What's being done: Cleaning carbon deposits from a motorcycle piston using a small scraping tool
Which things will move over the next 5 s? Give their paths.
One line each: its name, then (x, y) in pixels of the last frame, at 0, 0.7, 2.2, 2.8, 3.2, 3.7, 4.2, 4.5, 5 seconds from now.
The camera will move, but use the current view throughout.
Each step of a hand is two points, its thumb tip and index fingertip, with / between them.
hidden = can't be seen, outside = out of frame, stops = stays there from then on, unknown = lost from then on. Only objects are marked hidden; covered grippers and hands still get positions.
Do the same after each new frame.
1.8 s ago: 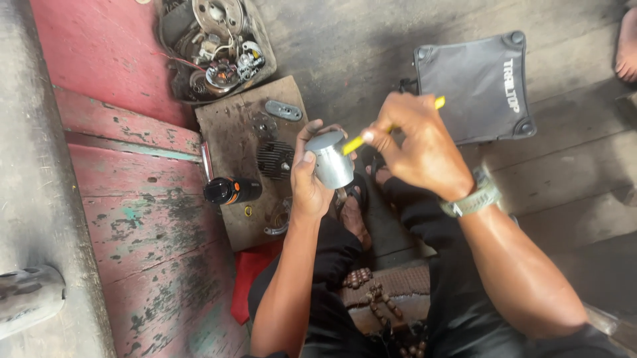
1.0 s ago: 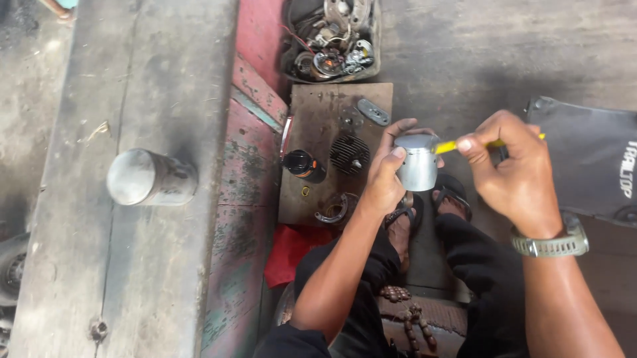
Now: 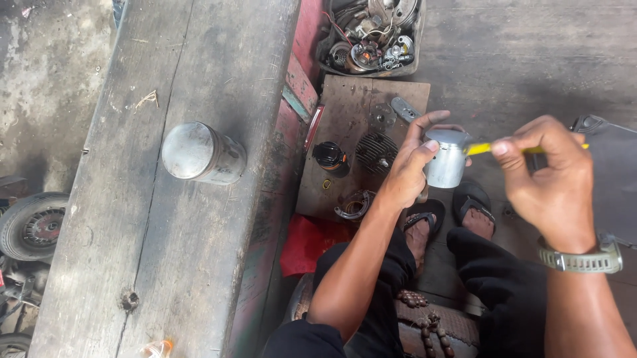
silver piston with connecting rod: (446, 160) (437, 151) (445, 141) stops
yellow-handled scraping tool: (523, 148) (518, 131) (529, 129) (521, 138) (528, 133) (528, 133) (521, 136) (528, 133) (529, 135)
left hand: (439, 144)/(447, 116) (427, 138)/(437, 107) (430, 129)/(446, 99) (429, 122)/(449, 97) (430, 122)/(447, 98) (432, 125)/(451, 98) (428, 126)/(449, 102) (431, 124)/(453, 102) (434, 125)/(452, 102)
right hand: (496, 142)/(511, 155) (489, 125)/(507, 138) (502, 123)/(520, 134) (494, 130)/(510, 145) (496, 124)/(513, 138) (496, 124)/(511, 140) (490, 130)/(508, 147) (496, 125)/(511, 139) (496, 127)/(515, 140)

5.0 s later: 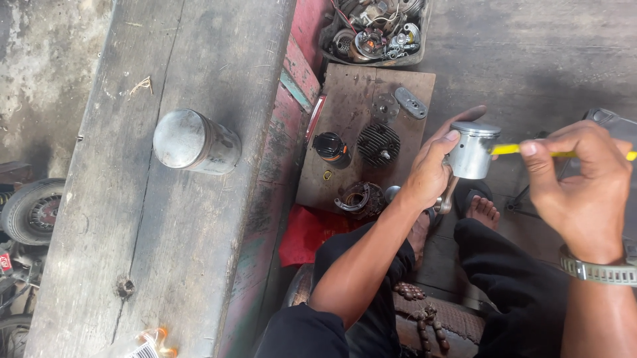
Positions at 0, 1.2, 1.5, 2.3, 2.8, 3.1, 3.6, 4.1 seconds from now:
right hand: (525, 141)/(544, 157) (540, 133)/(557, 146) (541, 135)/(555, 146) (533, 136)/(552, 151) (543, 135)/(560, 144) (532, 137)/(550, 150) stops

